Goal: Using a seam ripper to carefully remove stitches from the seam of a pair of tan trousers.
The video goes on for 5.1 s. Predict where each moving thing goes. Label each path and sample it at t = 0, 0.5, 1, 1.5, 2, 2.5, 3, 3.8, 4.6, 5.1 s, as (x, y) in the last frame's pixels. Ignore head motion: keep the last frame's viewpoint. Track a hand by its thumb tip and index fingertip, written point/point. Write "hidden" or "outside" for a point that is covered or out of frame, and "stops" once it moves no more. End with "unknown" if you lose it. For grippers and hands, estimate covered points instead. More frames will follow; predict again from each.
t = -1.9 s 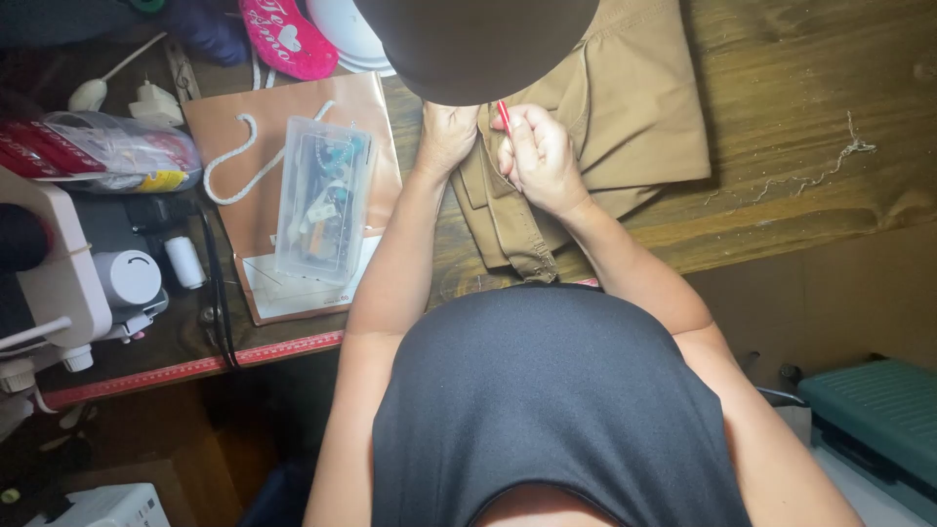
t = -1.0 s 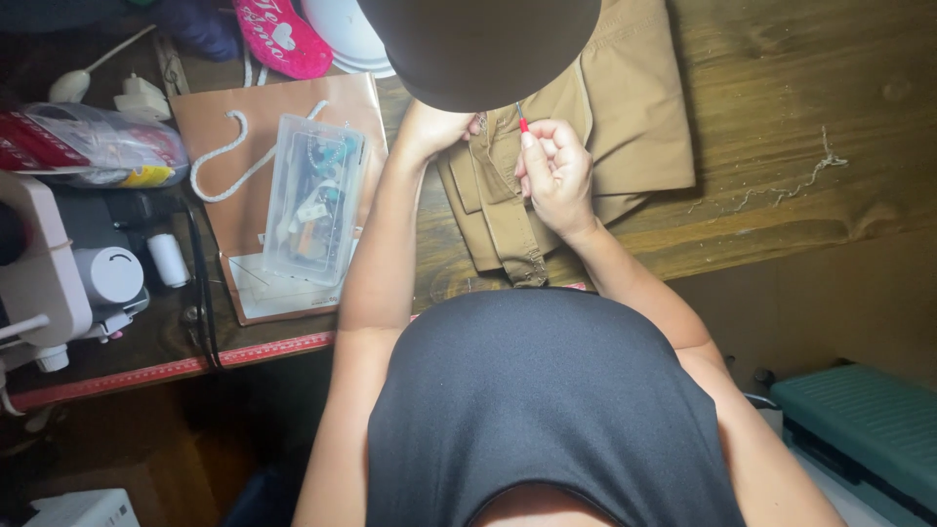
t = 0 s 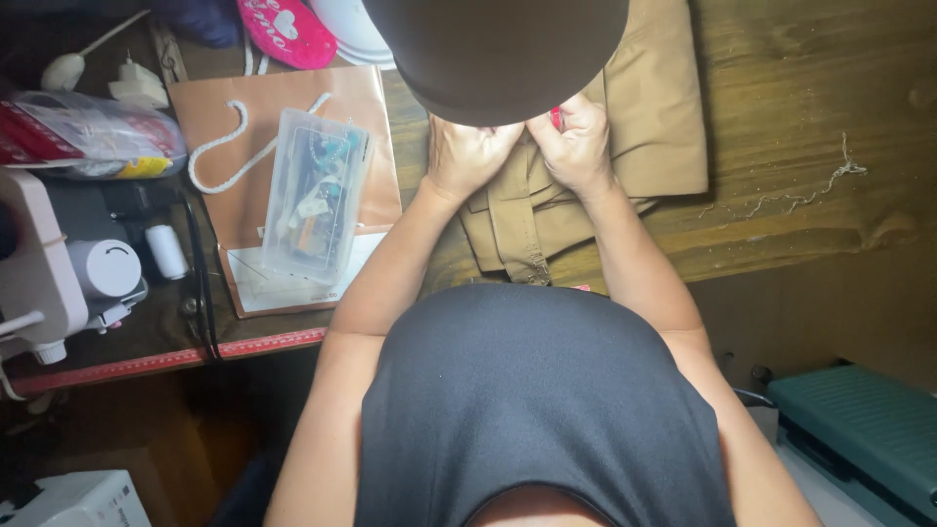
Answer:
red seam ripper: (556, 117) (561, 103) (584, 107) (587, 131) (576, 132) (565, 133) (553, 134) (590, 122) (577, 108) (572, 126)
tan trousers: (600, 146) (584, 150) (568, 156) (569, 166) (573, 167) (578, 170) (578, 169) (577, 156) stops
small curl of pale thread: hidden hidden (533, 146) (533, 146) (554, 123) (555, 129) hidden hidden hidden hidden
left hand: (506, 113)/(487, 141) (522, 108)/(523, 107) (535, 118)/(533, 98) (546, 132)/(545, 118) (539, 130)/(542, 117) (542, 131)/(544, 123) (551, 141)/(552, 133) (515, 102)/(513, 65) (509, 101)/(518, 91) (508, 101)/(518, 90)
right hand: (529, 106)/(529, 96) (529, 101)/(527, 98) (544, 106)/(544, 101) (586, 130)/(580, 124) (575, 119)/(578, 118) (571, 127)/(574, 127) (555, 138)/(556, 134) (546, 118)/(554, 102) (539, 92)/(533, 97) (526, 109)/(540, 106)

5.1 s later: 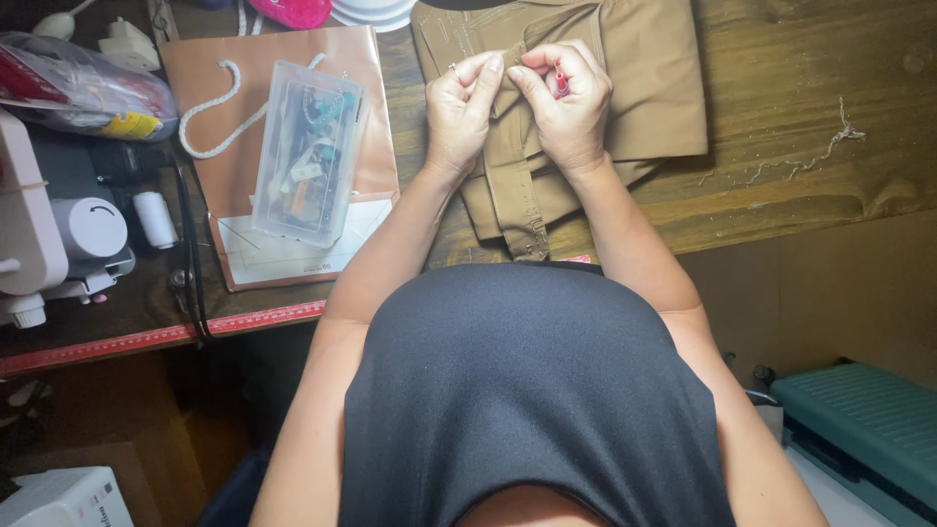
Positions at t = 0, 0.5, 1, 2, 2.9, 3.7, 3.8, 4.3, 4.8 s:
red seam ripper: (561, 83) (557, 74) (554, 98) (800, 96) (549, 76) (575, 59) (572, 75) (525, 89) (830, 97)
left hand: (497, 62)/(506, 54) (502, 71)/(512, 66) (472, 48)/(488, 38) (495, 73)/(476, 23) (499, 73)/(481, 22) (499, 72)/(472, 19) (500, 71)/(471, 18) (504, 70)/(468, 14) (483, 67)/(484, 27)
right hand: (515, 67)/(528, 62) (526, 63)/(531, 69) (507, 82)/(518, 53) (758, 88)/(773, 70) (534, 69)/(530, 70) (550, 32)/(549, 48) (536, 46)/(535, 58) (521, 51)/(520, 59) (798, 91)/(807, 95)

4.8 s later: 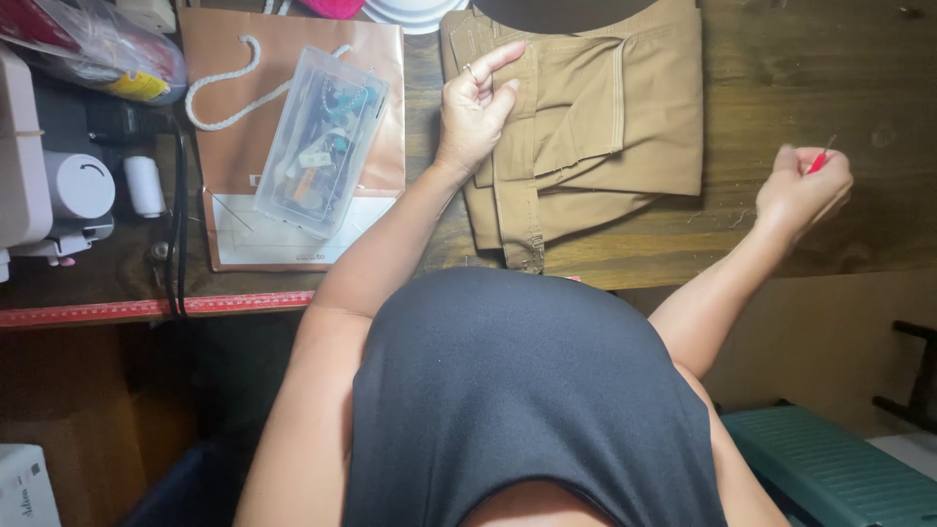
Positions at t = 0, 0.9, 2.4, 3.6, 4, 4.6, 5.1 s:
red seam ripper: (818, 161) (641, 100) (576, 47) (546, 43) (536, 46) (532, 47) (540, 49)
left hand: (512, 85)/(520, 47) (517, 86)/(529, 79) (484, 67)/(491, 74) (484, 57)/(489, 68) (485, 59)/(490, 71) stops
right hand: (791, 151)/(798, 156) (614, 65)/(616, 68) (604, 28)/(593, 41) (579, 20)/(563, 35) (563, 21)/(554, 31) (548, 8)/(528, 40) (571, 12)/(575, 12)

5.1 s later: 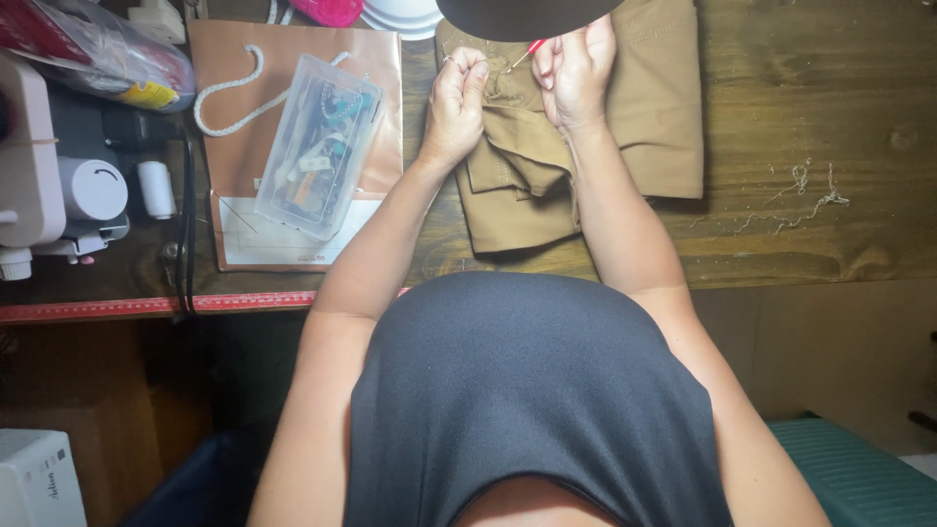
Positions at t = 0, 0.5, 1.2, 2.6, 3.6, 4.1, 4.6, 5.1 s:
red seam ripper: (533, 50) (539, 45) (559, 49) (515, 58) stops
left hand: (479, 65)/(486, 73) (474, 60)/(481, 65) (502, 75)/(486, 79) (491, 69)/(488, 83) stops
right hand: (563, 12)/(567, 12) (573, 8)/(572, 11) (592, 8)/(585, 34) (549, 26)/(567, 43) (537, 28)/(545, 32) (537, 33)/(540, 38) (537, 32)/(518, 43) (539, 33)/(532, 42)

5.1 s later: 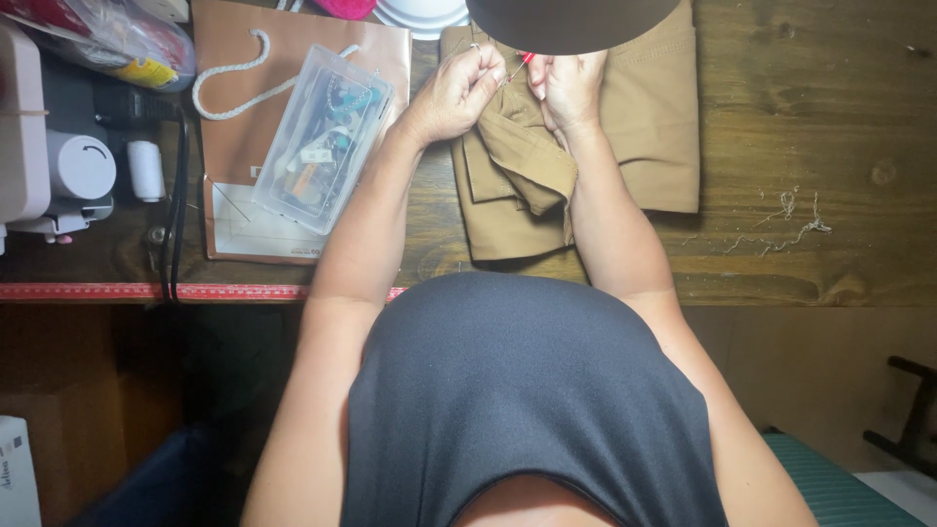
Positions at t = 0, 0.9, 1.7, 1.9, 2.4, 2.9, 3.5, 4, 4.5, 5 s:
red seam ripper: (526, 60) (522, 64) (545, 63) (543, 64) (524, 65) stops
right hand: (551, 43)/(544, 51) (537, 37)/(535, 37) (574, 30)/(573, 40) (576, 28)/(574, 41) (557, 35)/(552, 60) (548, 30)/(559, 37) (556, 42)/(554, 58) (562, 43)/(550, 66) (556, 46)/(547, 60) (560, 35)/(546, 53)

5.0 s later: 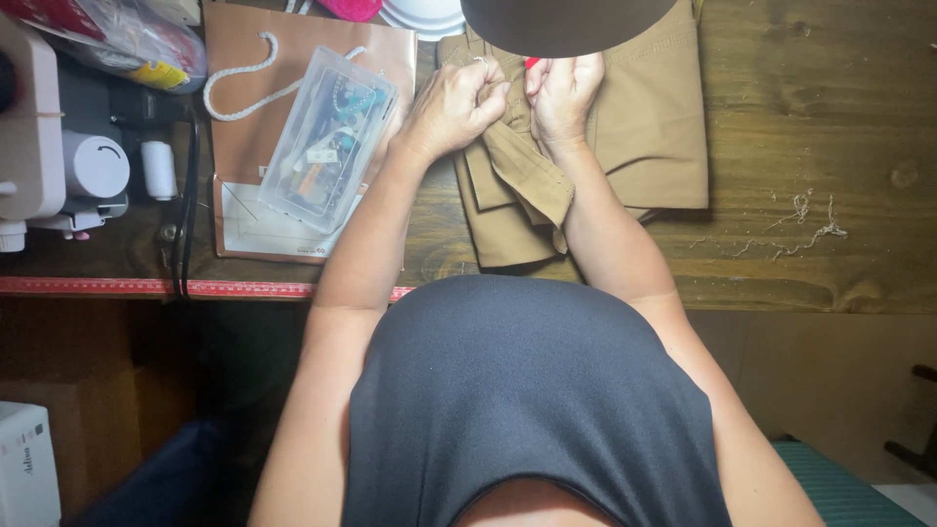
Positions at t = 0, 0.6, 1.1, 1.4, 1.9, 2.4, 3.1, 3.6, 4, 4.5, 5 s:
red seam ripper: (531, 63) (547, 60) (528, 65) (528, 64) (534, 69) (535, 63) (543, 130) (530, 140) (566, 136) (584, 108) (588, 109)
left hand: (500, 88)/(492, 96) (486, 92)/(485, 100) (493, 94)/(490, 98) (501, 89)/(491, 97) (506, 86)/(500, 98) (486, 94)/(488, 102) (510, 99)/(506, 112) (520, 111)/(511, 120) (523, 114)/(531, 113) (536, 122)/(543, 120) (533, 142)/(537, 140)
right hand: (564, 37)/(550, 55) (582, 30)/(571, 33) (555, 28)/(524, 64) (541, 27)/(519, 68) (544, 34)/(528, 62) (557, 31)/(541, 51) (538, 148)/(542, 119) (535, 149)/(526, 134) (575, 139)/(570, 127) (554, 103)/(564, 130) (562, 104)/(559, 135)

